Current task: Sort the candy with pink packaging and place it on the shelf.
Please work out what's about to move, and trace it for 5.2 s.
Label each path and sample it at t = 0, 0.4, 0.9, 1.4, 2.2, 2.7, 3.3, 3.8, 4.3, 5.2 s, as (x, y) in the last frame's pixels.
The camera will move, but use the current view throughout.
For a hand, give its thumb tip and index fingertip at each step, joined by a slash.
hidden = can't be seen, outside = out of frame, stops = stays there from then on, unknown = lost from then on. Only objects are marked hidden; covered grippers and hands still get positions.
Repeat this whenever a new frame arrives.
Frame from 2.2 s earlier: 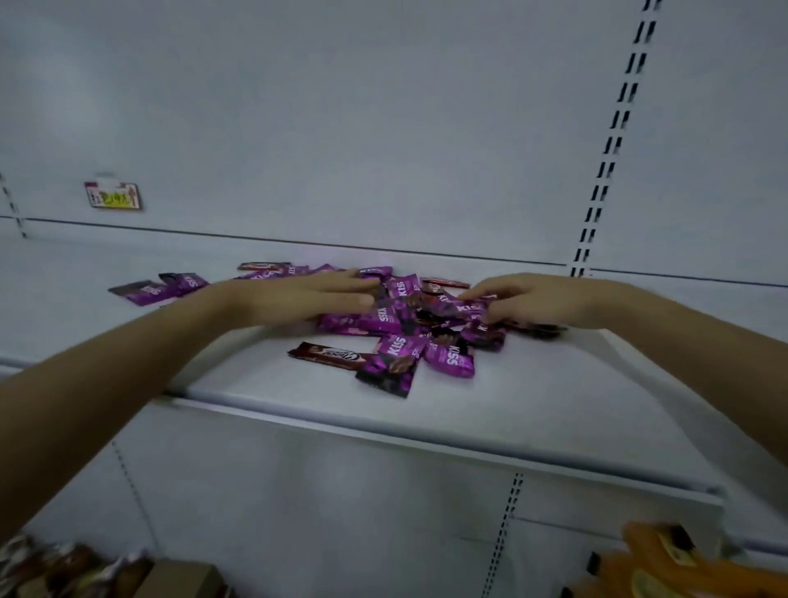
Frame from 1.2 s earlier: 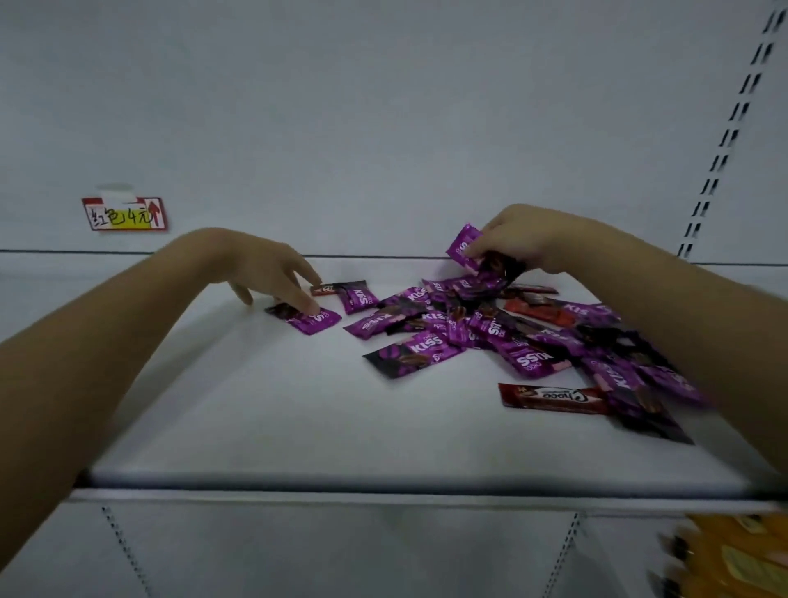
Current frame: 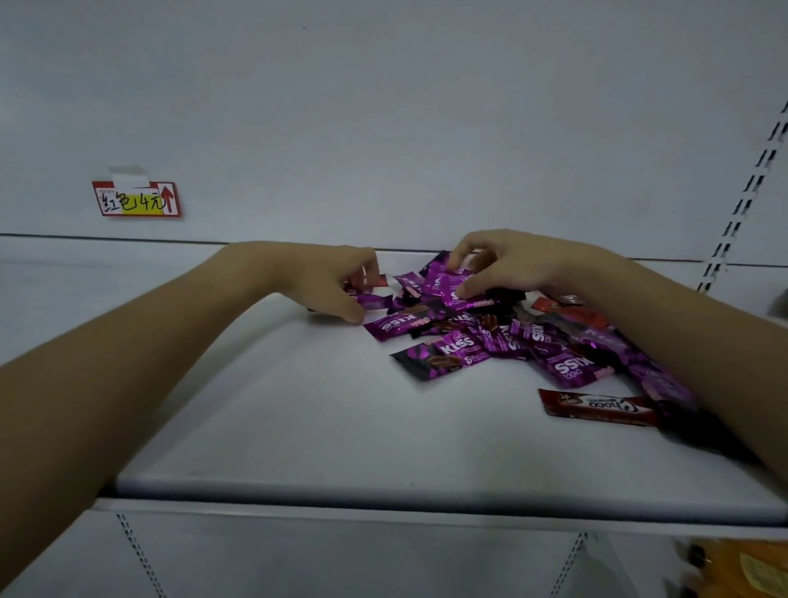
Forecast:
bunch of pink KISS candy packets: (366, 297) (376, 239) (418, 297) (389, 209) (408, 309) (455, 307) (534, 304) (687, 362) (726, 356) (582, 307)
bunch of pink KISS candy packets: (456, 281) (489, 239) (492, 319) (484, 250) (534, 322) (542, 233) (513, 280) (652, 309) (655, 231) (657, 244)
left hand: (365, 324)/(373, 297) (389, 246)/(399, 238) (447, 309)/(402, 289) (399, 216)/(402, 203) (424, 319)/(411, 303) unknown
right hand: (453, 299)/(445, 275) (474, 244)/(476, 244) (491, 329)/(479, 328) (483, 265)/(481, 256) (536, 334)/(521, 334) (544, 227)/(525, 228) (498, 284)/(493, 281) (628, 322)/(619, 322) (634, 224)/(631, 229) (647, 257)/(619, 247)

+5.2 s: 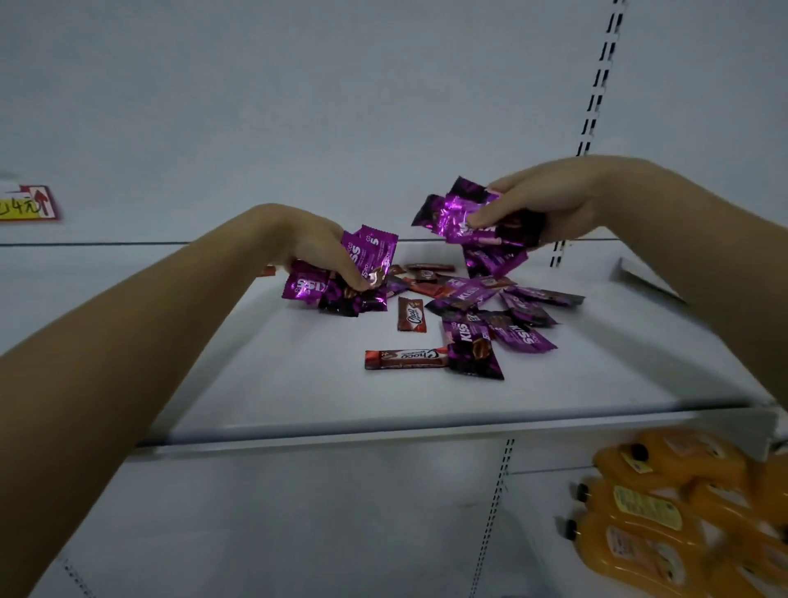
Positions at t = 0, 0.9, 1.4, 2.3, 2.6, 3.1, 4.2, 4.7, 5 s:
bunch of pink KISS candy packets: (348, 274) (428, 238) (391, 209) hidden hidden hidden hidden outside outside
bunch of pink KISS candy packets: (480, 224) (567, 237) (523, 211) outside outside outside hidden hidden outside
left hand: (370, 296)/(365, 285) (436, 255)/(456, 255) (401, 215)/(403, 206) unknown
right hand: (466, 235)/(460, 228) (556, 229)/(544, 240) (533, 194)/(516, 204) outside outside outside unknown

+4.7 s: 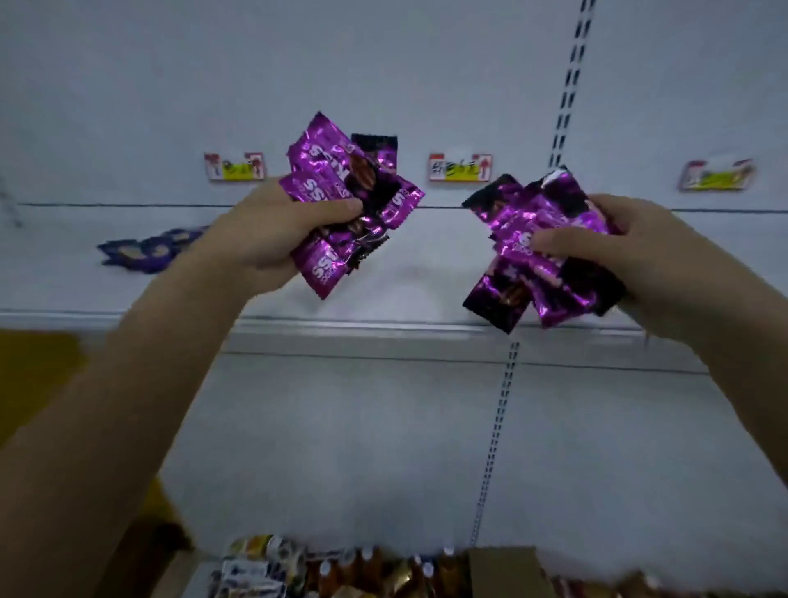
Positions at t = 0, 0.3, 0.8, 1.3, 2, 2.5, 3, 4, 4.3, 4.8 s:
bunch of pink KISS candy packets: (348, 197) (436, 196) (423, 222) (410, 243) (410, 243) (410, 243) hidden hidden hidden hidden
bunch of pink KISS candy packets: (542, 249) (565, 197) (496, 210) (495, 243) (495, 243) (495, 243) hidden hidden hidden hidden
left hand: (359, 216)/(364, 193) (437, 217)/(448, 203) (426, 237)/(433, 230) (428, 236)/(424, 175) (452, 198)/(436, 174) (484, 317)/(477, 272) outside outside outside outside
right hand: (533, 253)/(523, 235) (549, 195)/(549, 196) (496, 209)/(495, 207) (498, 226)/(488, 196) (494, 209)/(489, 175) (655, 380)/(676, 319) outside outside outside outside

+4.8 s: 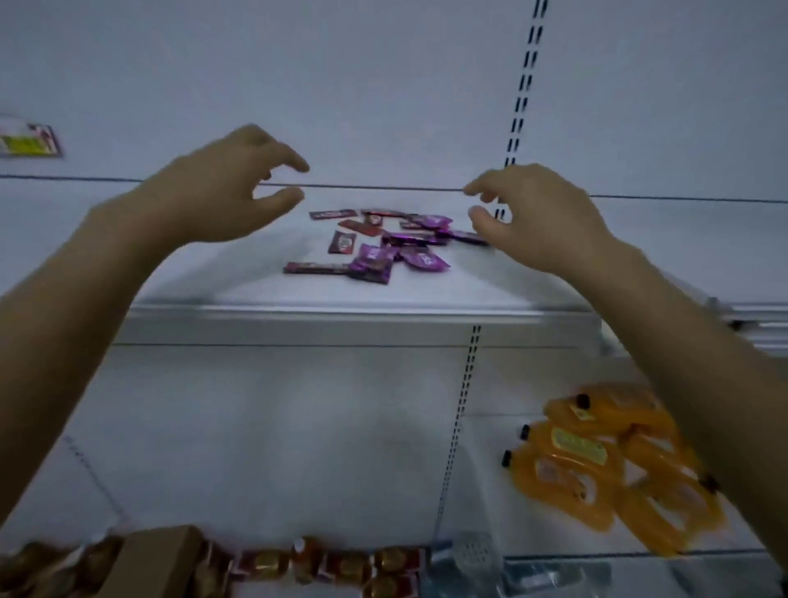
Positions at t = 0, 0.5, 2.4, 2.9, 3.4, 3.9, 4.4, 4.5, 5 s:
small bunch of pink KISS candy packets: (373, 261) (373, 261) hidden (271, 141) outside outside outside outside outside
small bunch of pink KISS candy packets: (463, 237) (480, 210) (421, 200) (387, 163) (91, 410) outside outside outside outside
left hand: (313, 196)/(312, 174) (321, 235)/(328, 239) unknown
right hand: (474, 208)/(467, 187) (485, 219)/(489, 225) (407, 199)/(407, 200) (379, 162)/(375, 162) (90, 411)/(50, 381) outside outside outside outside

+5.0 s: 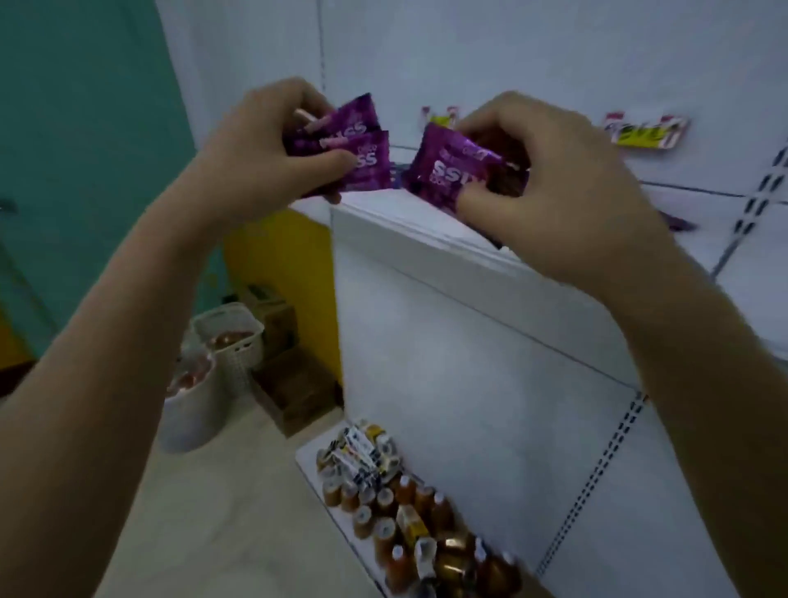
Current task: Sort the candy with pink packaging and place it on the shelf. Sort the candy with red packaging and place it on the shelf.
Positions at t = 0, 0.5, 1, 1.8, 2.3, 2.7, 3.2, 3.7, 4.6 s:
small bunch of pink KISS candy packets: (345, 148) (535, 205) (534, 222) hidden hidden hidden hidden hidden hidden
small bunch of pink KISS candy packets: (462, 173) (611, 208) (596, 210) hidden hidden hidden hidden hidden hidden
left hand: (354, 163)/(337, 137) (543, 215)/(574, 177) (559, 189)/(579, 165) (422, 480)/(442, 447) outside outside unknown
right hand: (455, 188)/(440, 153) (614, 206)/(650, 191) (583, 202)/(607, 179) outside outside unknown

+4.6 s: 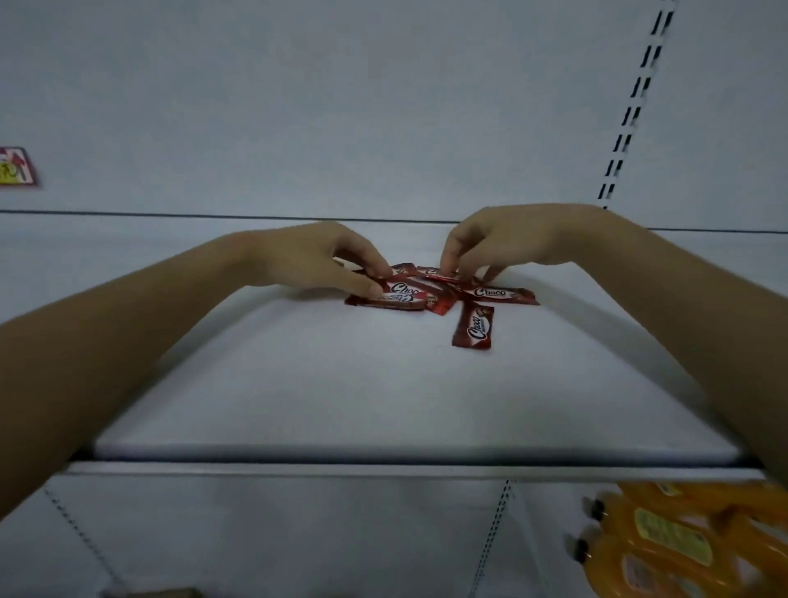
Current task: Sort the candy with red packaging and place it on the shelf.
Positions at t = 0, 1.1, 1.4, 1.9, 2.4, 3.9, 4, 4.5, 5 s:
bunch of red Choco candy bars: (396, 291) (363, 291) (360, 292) (342, 303) (359, 303) (387, 274) (377, 238) (364, 244) (296, 201)
bunch of red Choco candy bars: (486, 295) (535, 305) (529, 265) (489, 296) (464, 297) (470, 284) (459, 262) (440, 258) (445, 224)
left hand: (382, 300)/(392, 285) (346, 271)/(389, 254) (376, 289)/(397, 267) (354, 299)/(358, 287) (379, 299)/(376, 298) (386, 281)/(384, 273) (379, 245)/(374, 253) (373, 266)/(385, 243) (283, 225)/(307, 194)
right hand: (459, 276)/(442, 281) (525, 330)/(491, 315) (513, 288)/(497, 291) (474, 322)/(453, 309) (428, 311)/(419, 288) (458, 286)/(455, 281) (452, 263)/(442, 248) (425, 267)/(426, 249) (431, 228)/(432, 211)

